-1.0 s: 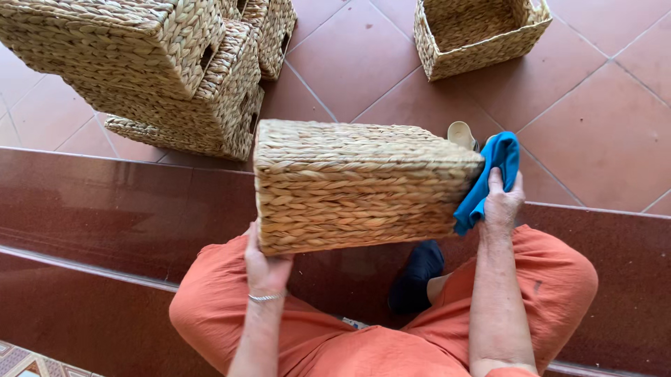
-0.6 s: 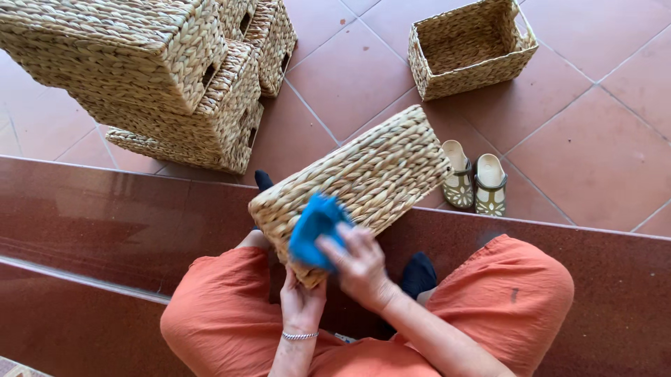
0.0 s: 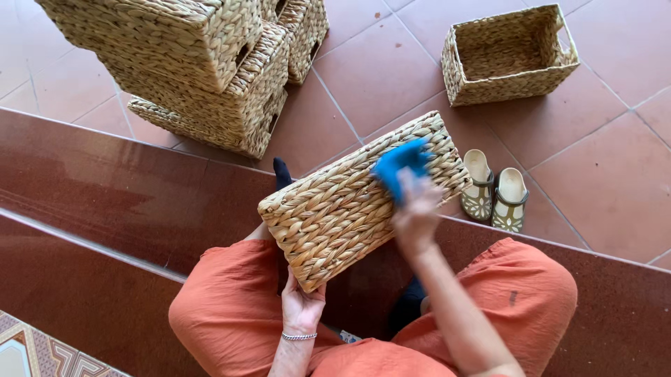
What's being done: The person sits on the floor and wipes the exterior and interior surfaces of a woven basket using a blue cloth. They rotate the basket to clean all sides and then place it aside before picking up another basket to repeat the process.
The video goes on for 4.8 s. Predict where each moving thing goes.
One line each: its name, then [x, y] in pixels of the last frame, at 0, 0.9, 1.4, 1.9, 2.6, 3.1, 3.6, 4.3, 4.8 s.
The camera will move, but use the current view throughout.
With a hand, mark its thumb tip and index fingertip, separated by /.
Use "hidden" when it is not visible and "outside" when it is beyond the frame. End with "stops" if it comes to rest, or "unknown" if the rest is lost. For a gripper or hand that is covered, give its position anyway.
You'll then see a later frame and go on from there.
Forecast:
woven rectangular basket: [362, 201] [362, 201] [358, 211] [365, 209] [364, 222] [393, 194] [393, 204] [372, 221] [338, 231]
blue cloth: [402, 168] [336, 210] [471, 166] [310, 273] [473, 182] [522, 152] [346, 213] [303, 216] [362, 157]
left hand: [289, 268]/[298, 257] [286, 270]/[298, 259] [290, 275]/[303, 266] [289, 281]/[303, 271] [268, 287]/[280, 272] [289, 255]/[296, 243] [269, 215]/[266, 191] [273, 212]/[268, 186] [257, 225]/[256, 206]
right hand: [408, 196]/[404, 171] [365, 232]/[347, 213] [458, 181]/[468, 158] [332, 282]/[314, 274] [468, 176]/[467, 166] [520, 168]/[521, 143] [378, 247]/[357, 213] [341, 243]/[314, 219] [372, 194]/[356, 162]

